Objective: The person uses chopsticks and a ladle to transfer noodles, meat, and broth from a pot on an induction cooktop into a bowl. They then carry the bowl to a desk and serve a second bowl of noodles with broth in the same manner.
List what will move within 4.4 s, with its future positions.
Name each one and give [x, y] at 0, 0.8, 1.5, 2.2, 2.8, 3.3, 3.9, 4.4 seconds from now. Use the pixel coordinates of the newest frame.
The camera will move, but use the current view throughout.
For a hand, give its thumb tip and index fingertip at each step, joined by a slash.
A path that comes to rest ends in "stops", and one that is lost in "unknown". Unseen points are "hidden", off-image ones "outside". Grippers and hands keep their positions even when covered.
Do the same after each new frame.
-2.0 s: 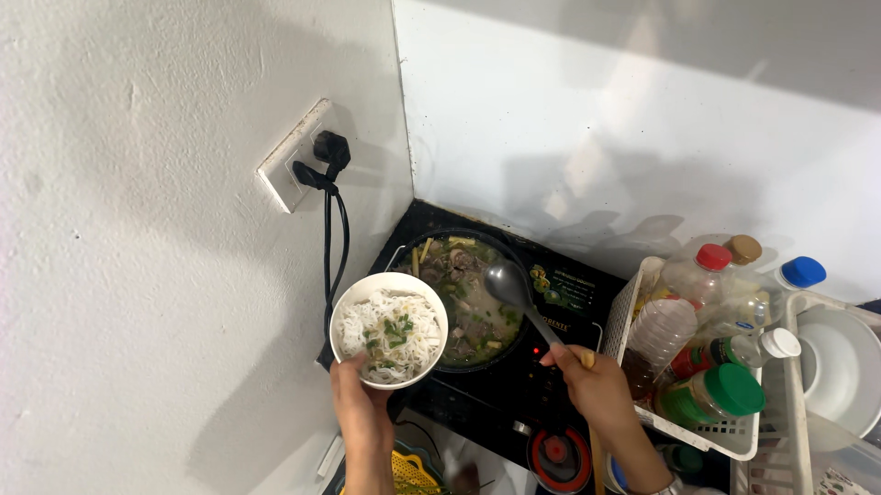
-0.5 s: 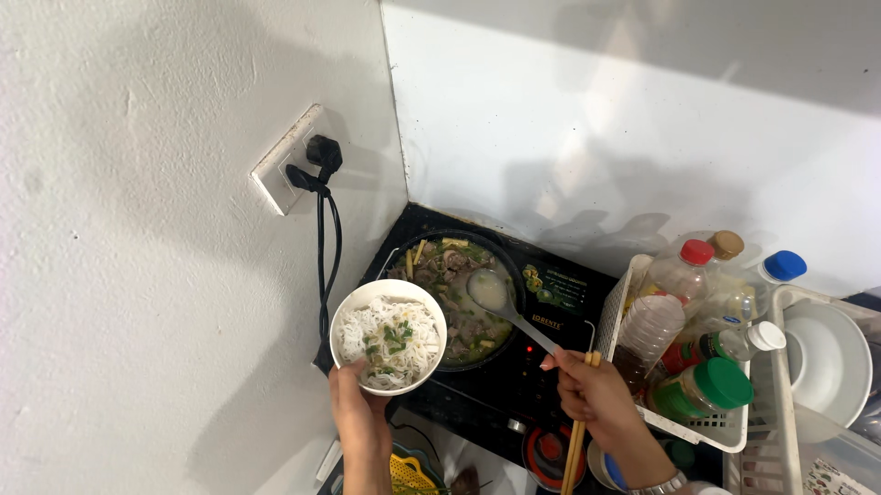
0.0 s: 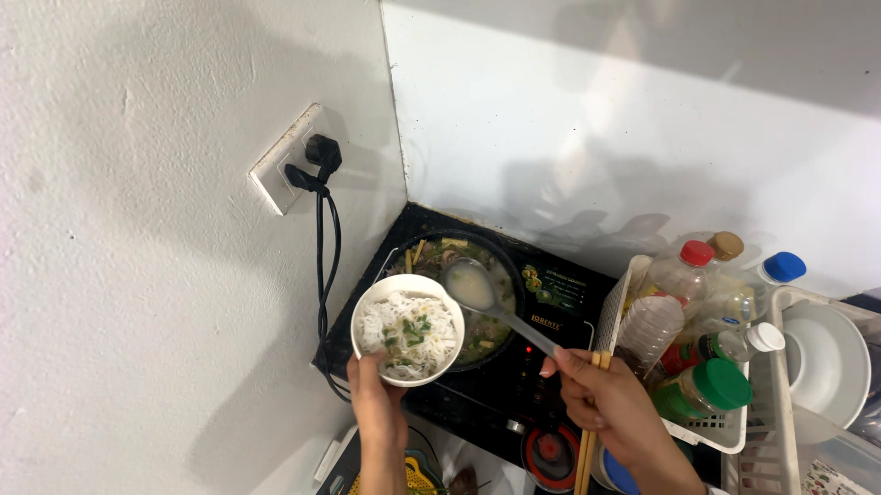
white bowl of noodles: [407, 330] [413, 332] [380, 344] [381, 345] [392, 343] [414, 338] [395, 339] [354, 360]
metal ladle: [493, 308] [482, 305] [518, 324] [504, 317] [513, 309] [487, 335] [510, 306] [506, 321]
pair of wooden chopsticks: [589, 433] [592, 448] [575, 379] [575, 432] [582, 432] [607, 459] [587, 433] [616, 438]
left hand: [376, 354]/[374, 341] [380, 359]/[384, 343] [350, 374]/[349, 354] [350, 376]/[350, 357] [357, 374]/[360, 356] [381, 364]/[384, 348] [361, 370]/[369, 351] [326, 396]/[324, 370]
right hand: [567, 351]/[552, 373] [548, 366]/[536, 384] [548, 366]/[546, 382] [549, 351]/[539, 373] [566, 346]/[551, 366] [548, 374]/[547, 406] [564, 350]/[547, 373] [532, 370]/[541, 379]

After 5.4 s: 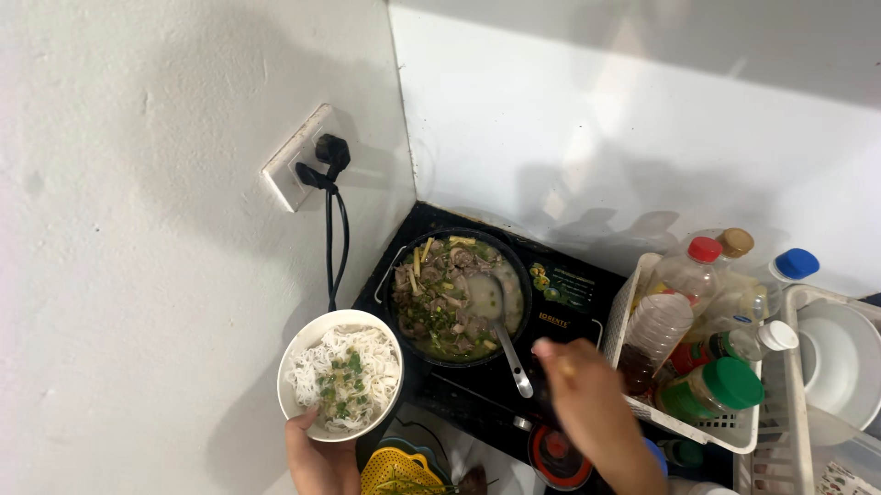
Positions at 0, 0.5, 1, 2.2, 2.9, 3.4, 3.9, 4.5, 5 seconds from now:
white bowl of noodles: [340, 375] [345, 377] [366, 366] [366, 389] [408, 362] [366, 387] [353, 393] [368, 389] [364, 389]
pair of wooden chopsticks: [569, 374] [513, 339] [515, 334] [528, 309] [506, 357] [534, 290] [523, 285] [528, 288] [532, 294]
small piece of meat: hidden hidden hidden hidden [395, 344] [364, 350] [351, 357] [365, 353] [361, 352]
left hand: [312, 410]/[309, 383] [314, 412]/[316, 382] [330, 401]/[337, 377] [329, 427]/[331, 395] [370, 397]/[377, 376] [335, 425]/[334, 392] [321, 433]/[323, 403] [335, 426]/[336, 394] [331, 426]/[330, 392]
right hand: [545, 348]/[544, 357] [533, 321]/[521, 345] [527, 331]/[515, 339] [576, 292]/[564, 307] [563, 331]/[526, 354] [552, 279]/[533, 290] [538, 271]/[526, 293] [574, 263]/[555, 287] [584, 270]/[567, 296]

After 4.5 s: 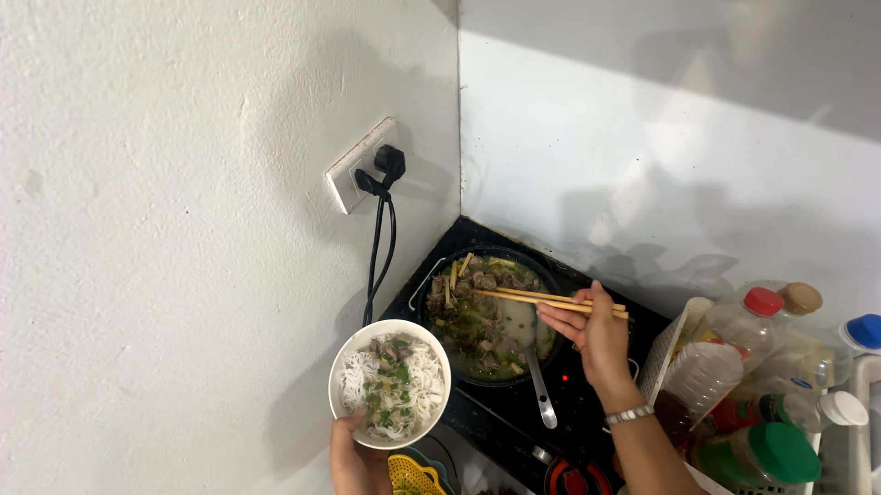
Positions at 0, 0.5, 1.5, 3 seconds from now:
white bowl of noodles: [390, 384] [386, 383] [432, 362] [377, 379]
pair of wooden chopsticks: [551, 301] [554, 307] [511, 367] [518, 299]
small piece of meat: [390, 349] [386, 347] [435, 327] [383, 339]
large chunk of meat: [485, 282] [483, 283] [407, 362] [361, 362]
left hand: [357, 414]/[359, 385] [354, 413]/[354, 382] [394, 391]/[398, 372] [336, 402]/[346, 383]
right hand: [597, 281]/[577, 302] [607, 288]/[588, 311] [566, 329]/[544, 366] [539, 285]/[523, 302]

